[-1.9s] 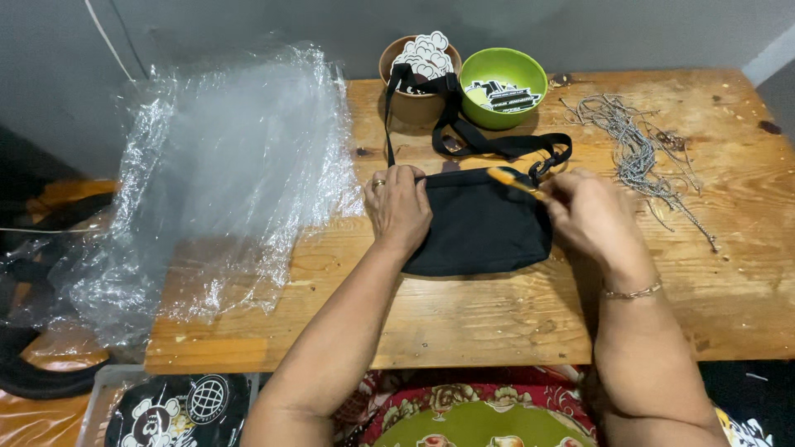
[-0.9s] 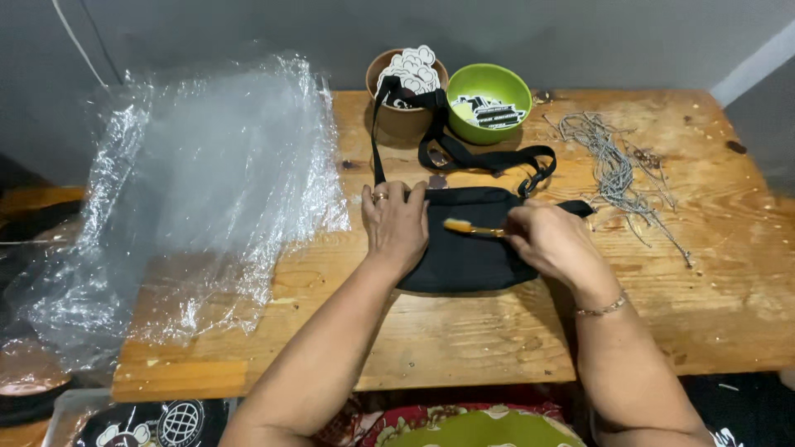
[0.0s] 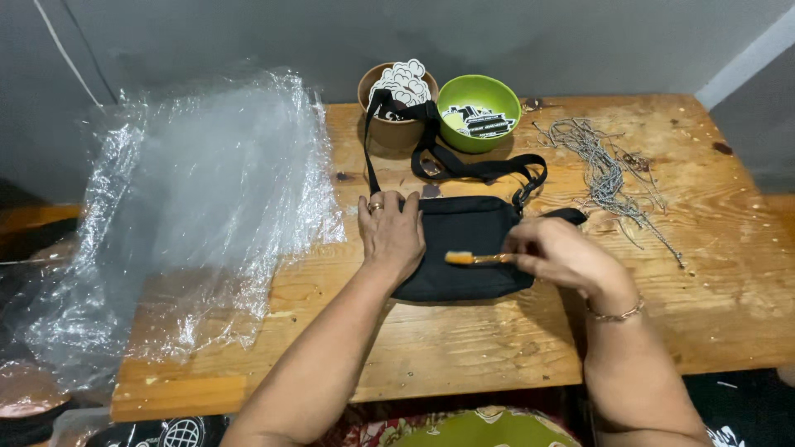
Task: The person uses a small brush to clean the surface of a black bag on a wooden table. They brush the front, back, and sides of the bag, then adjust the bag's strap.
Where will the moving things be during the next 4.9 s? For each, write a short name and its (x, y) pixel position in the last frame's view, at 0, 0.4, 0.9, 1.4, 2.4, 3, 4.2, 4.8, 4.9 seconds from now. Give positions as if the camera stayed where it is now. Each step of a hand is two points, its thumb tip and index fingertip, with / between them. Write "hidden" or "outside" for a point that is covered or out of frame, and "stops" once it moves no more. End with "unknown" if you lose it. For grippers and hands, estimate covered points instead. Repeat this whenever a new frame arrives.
orange toothbrush: (492, 258) (528, 223) (532, 205) (540, 204) (511, 209) (502, 177) (510, 180) (426, 191) (427, 190)
left hand: (417, 215)/(416, 196) (419, 216)/(415, 195) (420, 220)/(415, 200) (419, 221)/(413, 199) (423, 224)/(411, 207) (428, 227)/(415, 215) (418, 219)/(413, 202) (403, 206)/(357, 178) (400, 207)/(373, 184)
right hand: (517, 259)/(513, 258) (551, 235)/(541, 233) (546, 221)/(543, 218) (553, 216)/(550, 212) (524, 221)/(522, 213) (514, 196)/(511, 193) (540, 201)/(529, 191) (448, 196)/(445, 191) (446, 193)/(449, 193)

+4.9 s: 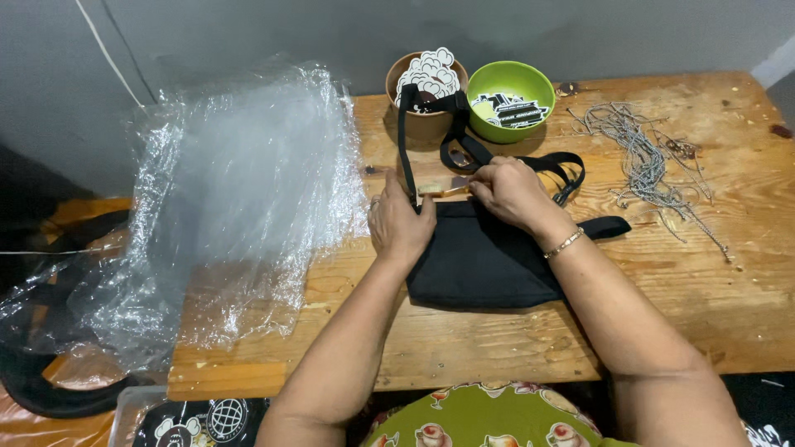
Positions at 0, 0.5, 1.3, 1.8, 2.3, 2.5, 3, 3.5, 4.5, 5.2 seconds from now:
black shoulder bag with strap: (484, 256) (487, 263) (484, 258) (481, 261) (496, 276) (500, 279) (572, 244) (576, 215) (551, 225) (494, 276)
orange toothbrush: (457, 189) (471, 181) (497, 166) stops
left hand: (428, 201)/(401, 178) (451, 209)/(461, 202) (426, 212)/(435, 198) (442, 215)/(428, 196) (460, 224)/(456, 216) (469, 225)/(469, 216) (464, 204)/(472, 205) (476, 223)/(467, 188) (464, 201)/(452, 174) (447, 207)/(432, 203)
right hand: (474, 186)/(477, 186) (472, 185)/(455, 131) (558, 203)/(563, 193) (515, 190)/(512, 138) (501, 203)/(514, 157) (467, 237)/(499, 200) (494, 246)/(502, 207) (552, 173)/(591, 165) (667, 153)/(655, 149) (521, 226)/(512, 209)

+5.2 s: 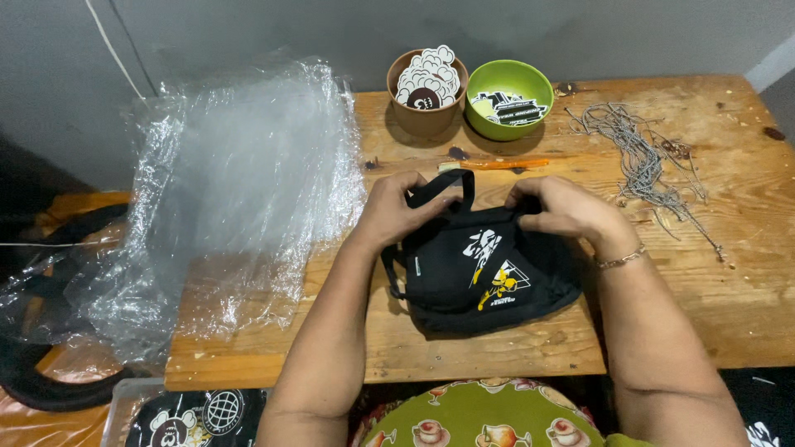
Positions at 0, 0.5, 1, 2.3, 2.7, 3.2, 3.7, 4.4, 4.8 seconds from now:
black shoulder bag with strap: (492, 271) (503, 289) (508, 283) (498, 264) (494, 260) (495, 261) (500, 263) (500, 268) (497, 271)
left hand: (446, 202)/(431, 197) (398, 160)/(389, 158) (435, 171)/(393, 145) (448, 220)/(450, 195) (446, 203)/(430, 202) (449, 235)/(426, 223) (452, 226)/(443, 220) (455, 232)/(446, 222) (452, 228)/(434, 221)
right hand: (519, 222)/(510, 205) (499, 279)/(484, 230) (503, 174)/(507, 178) (479, 215)/(491, 210) (497, 216)/(501, 209) (509, 204)/(515, 198) (545, 179)/(554, 170) (508, 194)/(508, 184) (499, 208)/(499, 189)

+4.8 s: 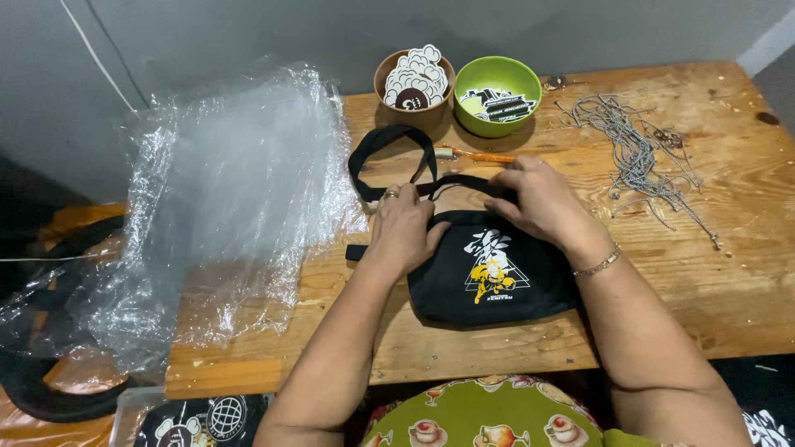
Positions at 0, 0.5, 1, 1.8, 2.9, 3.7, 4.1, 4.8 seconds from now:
black shoulder bag with strap: (492, 268) (498, 261) (497, 258) (492, 260) (486, 273) (489, 274) (492, 284) (492, 288)
left hand: (445, 227)/(428, 220) (454, 224)/(442, 205) (407, 242)/(418, 219) (413, 216)/(417, 224) (435, 218)/(410, 184) (442, 215)/(428, 209) (444, 203)/(420, 212) (440, 222)/(437, 216)
right hand: (492, 205)/(491, 186) (472, 214)/(478, 216) (468, 193)/(486, 212) (462, 200)/(486, 207) (462, 225)/(455, 205) (460, 196)/(455, 196) (468, 231)/(448, 216) (472, 190)/(472, 164)

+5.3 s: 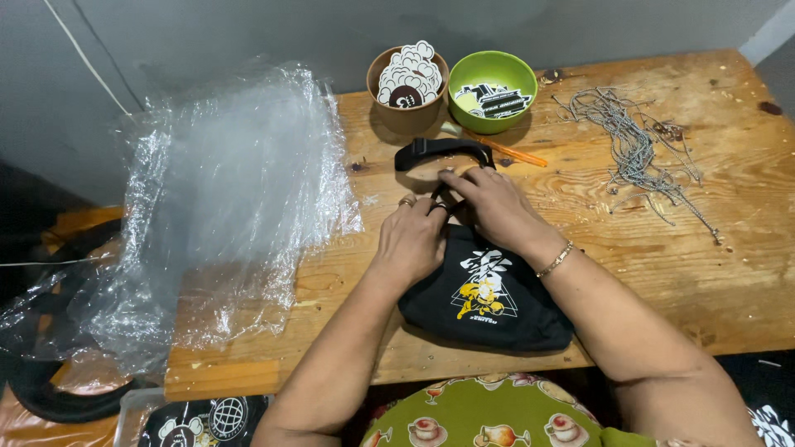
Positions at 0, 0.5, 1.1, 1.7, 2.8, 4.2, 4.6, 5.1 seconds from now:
black shoulder bag with strap: (484, 287) (487, 281) (488, 276) (492, 264) (469, 285) (467, 299) stops
left hand: (441, 233)/(439, 225) (439, 227)/(434, 220) (439, 214)/(440, 206) (416, 199)/(409, 208) (422, 214)/(422, 203) (406, 150)/(422, 139) (427, 165)/(436, 156) (444, 168)/(446, 171)
right hand: (463, 210)/(445, 181) (505, 154)/(508, 153) (520, 202)/(523, 162) (491, 181)/(491, 174) (507, 172)/(502, 163) (509, 189)/(506, 173) (537, 130)/(537, 124) (581, 133)/(572, 114)

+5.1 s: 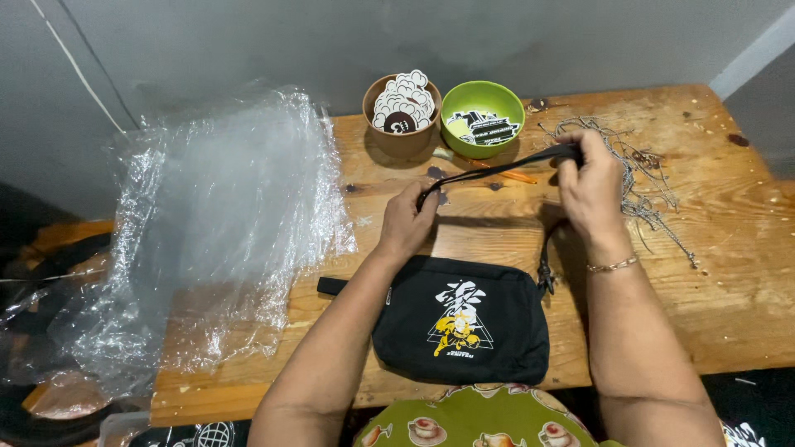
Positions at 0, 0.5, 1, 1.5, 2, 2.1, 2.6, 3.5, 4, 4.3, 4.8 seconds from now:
black shoulder bag with strap: (461, 320) (465, 324) (467, 324) (469, 324) (471, 324) (474, 324) (485, 325) (475, 298) stops
left hand: (436, 192)/(438, 194) (467, 228)/(471, 191) (478, 240)/(461, 230) (469, 241)/(466, 202) (481, 245)/(475, 212) (490, 249)/(478, 193) (513, 263)/(489, 192) (427, 193)/(421, 176) (419, 190)/(419, 178) (405, 184)/(417, 191) (427, 181)/(432, 190)
right hand: (565, 161)/(556, 143) (555, 165)/(568, 130) (578, 145)/(572, 125) (584, 140)/(571, 132) (598, 139)/(585, 131) (581, 142)/(567, 135) (556, 161)/(526, 150) (540, 200)/(532, 194) (482, 238)/(487, 202) (480, 235)/(476, 212) (464, 239)/(456, 215)

